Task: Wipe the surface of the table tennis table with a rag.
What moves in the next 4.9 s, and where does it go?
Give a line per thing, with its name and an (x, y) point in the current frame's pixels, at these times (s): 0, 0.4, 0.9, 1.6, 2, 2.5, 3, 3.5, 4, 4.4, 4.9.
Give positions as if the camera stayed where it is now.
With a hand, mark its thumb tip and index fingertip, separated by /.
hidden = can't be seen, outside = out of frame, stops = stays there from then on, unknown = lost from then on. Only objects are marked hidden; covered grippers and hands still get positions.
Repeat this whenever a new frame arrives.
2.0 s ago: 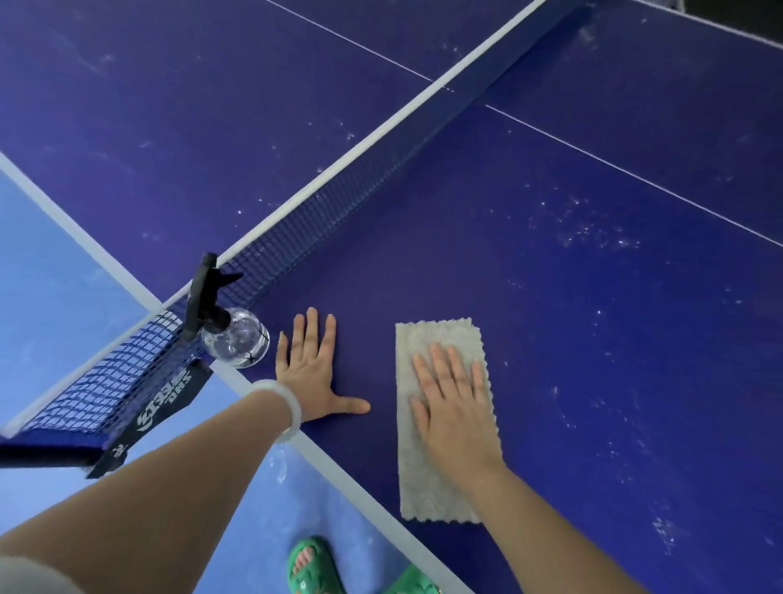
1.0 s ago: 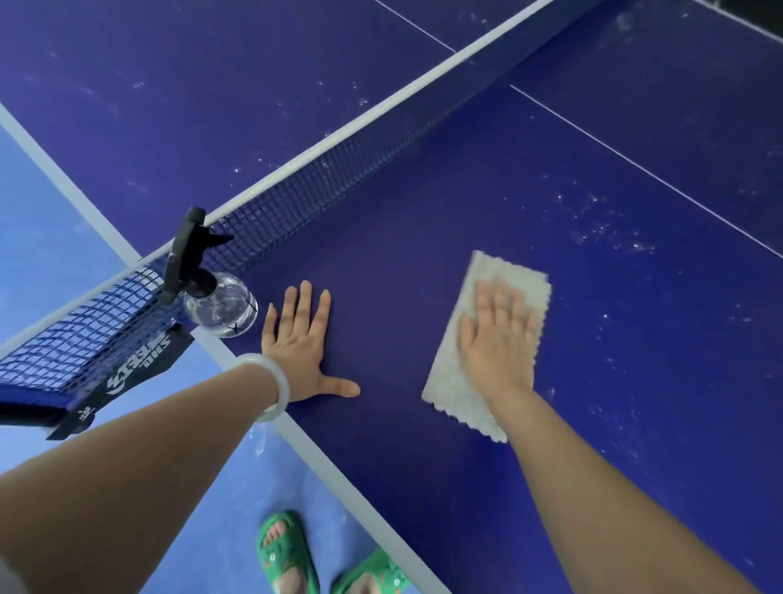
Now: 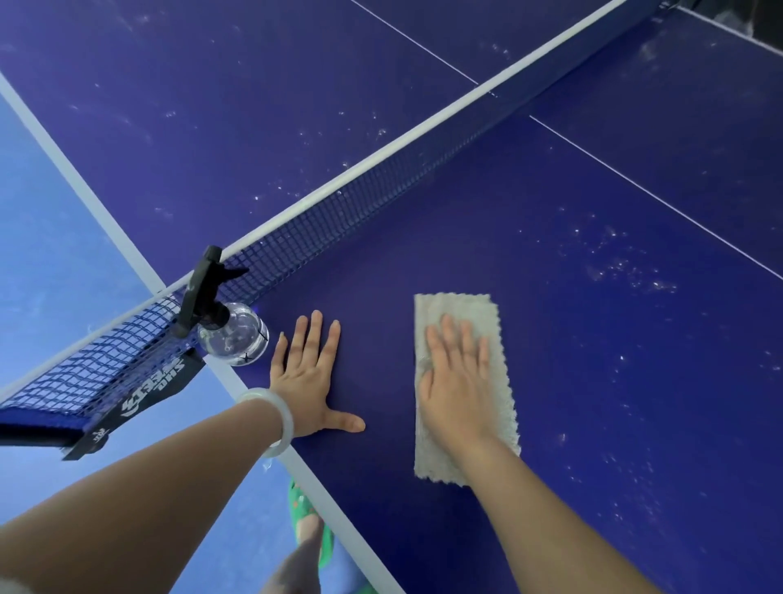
light gray rag with scalloped edges: (464, 388) (458, 373) (467, 297) (496, 241) (499, 299) (515, 280) (545, 209) (542, 170) (575, 231) (568, 273) (578, 290)
left hand: (372, 426)/(333, 318) (385, 392)/(353, 291) (400, 343)/(376, 248) (401, 343)/(377, 248) (410, 337)/(395, 249) (446, 294)/(443, 210) (449, 293)/(443, 206) (448, 294)/(443, 210) (455, 289)/(444, 209) (451, 293)/(445, 209) (449, 294)/(445, 210)
right hand: (433, 364)/(438, 324) (429, 351)/(431, 311) (450, 268)/(464, 240) (484, 211)/(500, 194) (483, 270)/(498, 247) (496, 260)/(498, 232) (533, 185)/(549, 165) (526, 146)/(538, 131) (562, 205)/(582, 189) (552, 244)/(569, 226) (566, 260)/(582, 242)

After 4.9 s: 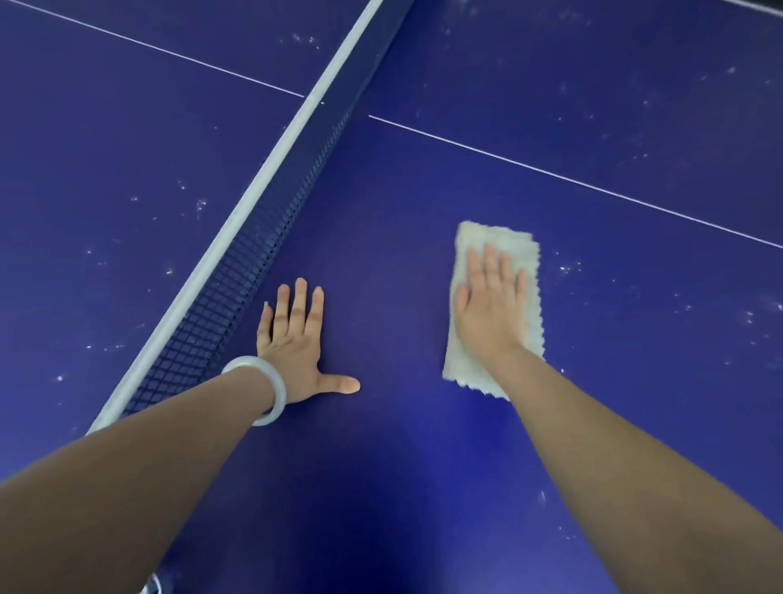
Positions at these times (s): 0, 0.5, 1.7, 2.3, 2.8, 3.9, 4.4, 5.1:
light gray rag with scalloped edges: (494, 310) (506, 365) (565, 589) (639, 516) (634, 564) outside outside outside
left hand: (364, 385)/(317, 286) (361, 382)/(317, 288) (441, 515)/(385, 398) (437, 512)/(386, 397) (436, 511)/(386, 396) (569, 571)/(509, 478) (560, 572)/(509, 490) (561, 570)/(513, 489)
right hand: (469, 285)/(478, 252) (486, 335)/(506, 301) (531, 550)/(535, 486) (618, 477)/(640, 435) (617, 524)/(641, 477) outside outside/(629, 566) outside/(743, 540)

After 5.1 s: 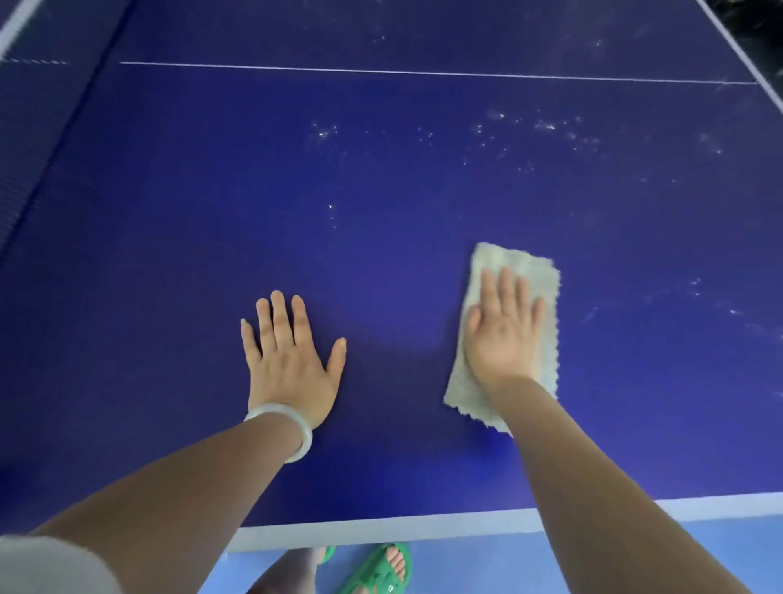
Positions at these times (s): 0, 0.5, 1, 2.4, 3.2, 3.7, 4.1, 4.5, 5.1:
light gray rag with scalloped edges: (507, 338) (519, 324) (455, 290) (658, 412) (646, 437) (616, 399) (650, 363) (623, 279) (665, 359)
left hand: (337, 336)/(291, 296) (339, 337)/(292, 297) (338, 336)/(292, 297) (476, 351)/(446, 305) (475, 349)/(448, 304) (479, 346)/(448, 305) (476, 347)/(445, 307) (477, 344)/(447, 305) (555, 331)/(528, 301)
right hand: (481, 308)/(490, 275) (494, 298)/(500, 263) (428, 267)/(428, 232) (632, 383)/(640, 343) (606, 428)/(586, 379) (575, 380)/(561, 335) (630, 329)/(639, 297) (602, 253)/(608, 223) (636, 329)/(637, 291)

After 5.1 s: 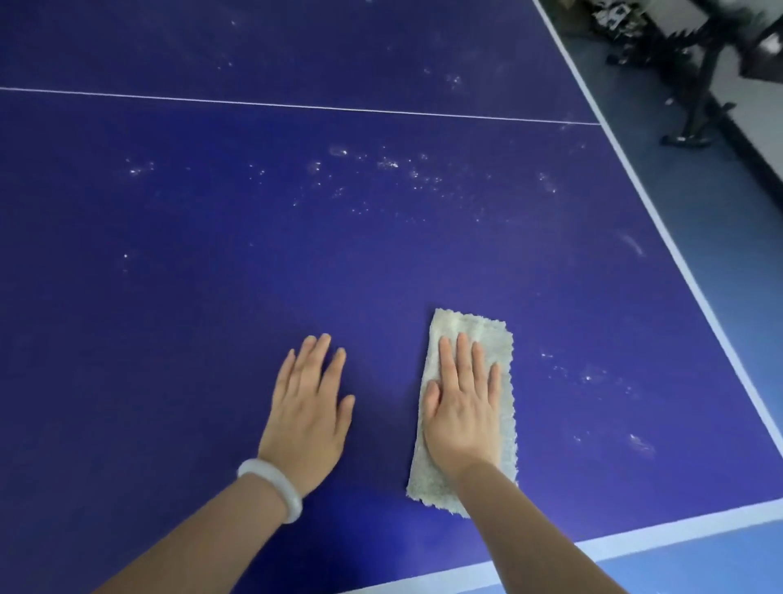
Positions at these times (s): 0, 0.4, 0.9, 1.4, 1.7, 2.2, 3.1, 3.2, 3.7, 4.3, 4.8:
light gray rag with scalloped edges: (465, 413) (517, 406) (539, 344) (545, 321) (503, 346) (537, 394) (604, 434) (624, 458) (664, 458) (694, 401) (745, 416)
left hand: (346, 394)/(333, 356) (410, 377)/(389, 341) (414, 377)/(388, 341) (413, 375)/(388, 340) (411, 375)/(387, 339) (411, 376)/(387, 341) (501, 358)/(458, 321) (502, 358)/(459, 319) (499, 359)/(458, 319) (544, 358)/(510, 321) (547, 352)/(511, 318)
right hand: (439, 382)/(448, 340) (488, 383)/(488, 339) (517, 320)/(521, 288) (525, 295)/(529, 265) (477, 322)/(480, 286) (508, 369)/(513, 330) (571, 410)/(568, 368) (584, 444)/(573, 397) (626, 443)/(613, 397) (675, 371)/(676, 338) (724, 384)/(730, 351)

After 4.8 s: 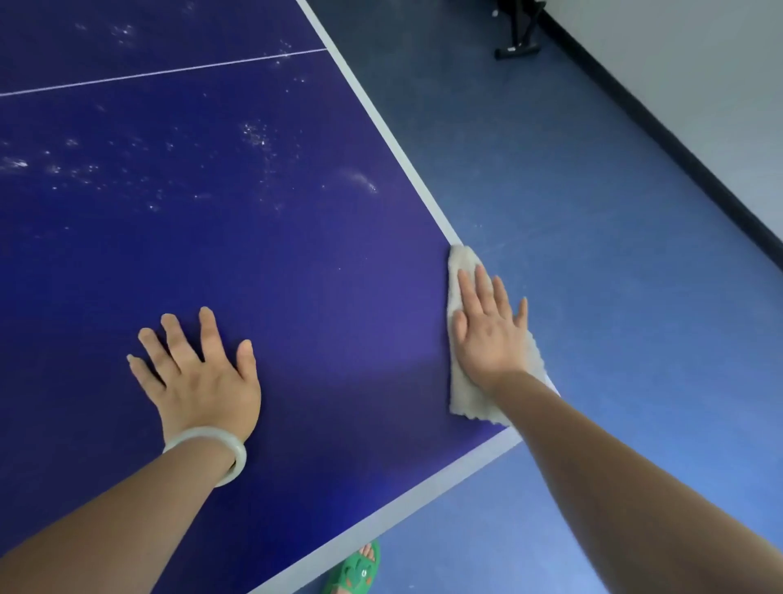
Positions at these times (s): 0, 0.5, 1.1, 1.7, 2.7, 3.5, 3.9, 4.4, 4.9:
light gray rag with scalloped edges: (489, 338) (487, 337) (467, 317) (450, 282) (386, 183) (407, 236) (332, 222) (319, 240) (336, 263)
left hand: (243, 347)/(199, 319) (241, 347)/(196, 318) (241, 350)/(198, 320) (249, 286)/(211, 264) (251, 283)/(211, 266) (250, 282)/(212, 266) (250, 282)/(211, 262) (249, 280)/(209, 259) (250, 284)/(211, 268)
right hand: (464, 311)/(467, 272) (462, 320)/(453, 281) (433, 297)/(437, 259) (419, 263)/(422, 226) (358, 163)/(366, 135) (374, 231)/(364, 200) (301, 211)/(301, 177) (283, 230)/(279, 195) (298, 255)/(293, 218)

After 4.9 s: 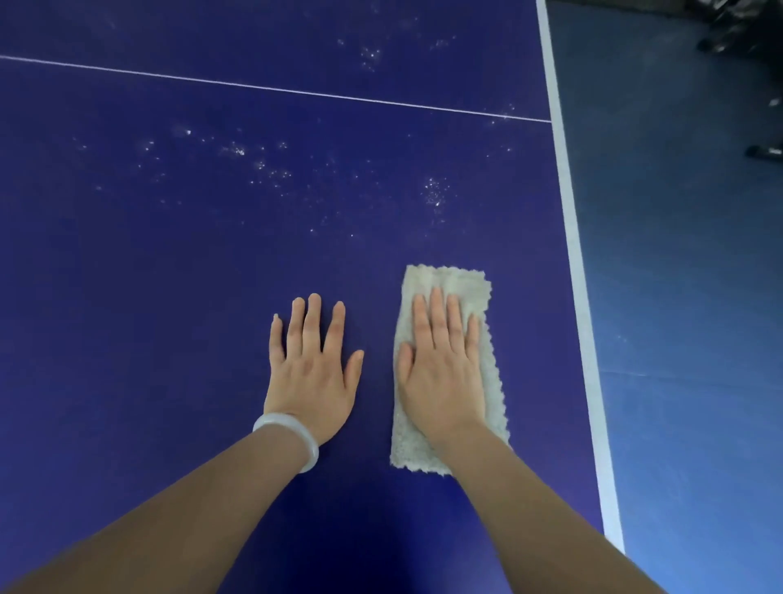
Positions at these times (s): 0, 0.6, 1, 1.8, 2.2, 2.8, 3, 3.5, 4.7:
light gray rag with scalloped edges: (447, 370) (542, 310) (547, 232) (539, 182) (504, 208) (540, 208) (482, 204) (470, 218) (473, 318)
left hand: (353, 351)/(330, 312) (420, 307)/(413, 270) (417, 309)/(413, 273) (418, 308)/(414, 274) (417, 311)/(413, 276) (417, 311)/(413, 276) (417, 310)/(411, 277) (419, 308)/(415, 273) (243, 286)/(229, 250)
right hand: (412, 343)/(427, 300) (522, 274)/(546, 243) (531, 204)/(551, 178) (520, 156)/(533, 130) (476, 188)/(470, 161) (514, 183)/(520, 157) (456, 180)/(459, 151) (443, 193)/(441, 164) (455, 279)/(483, 249)

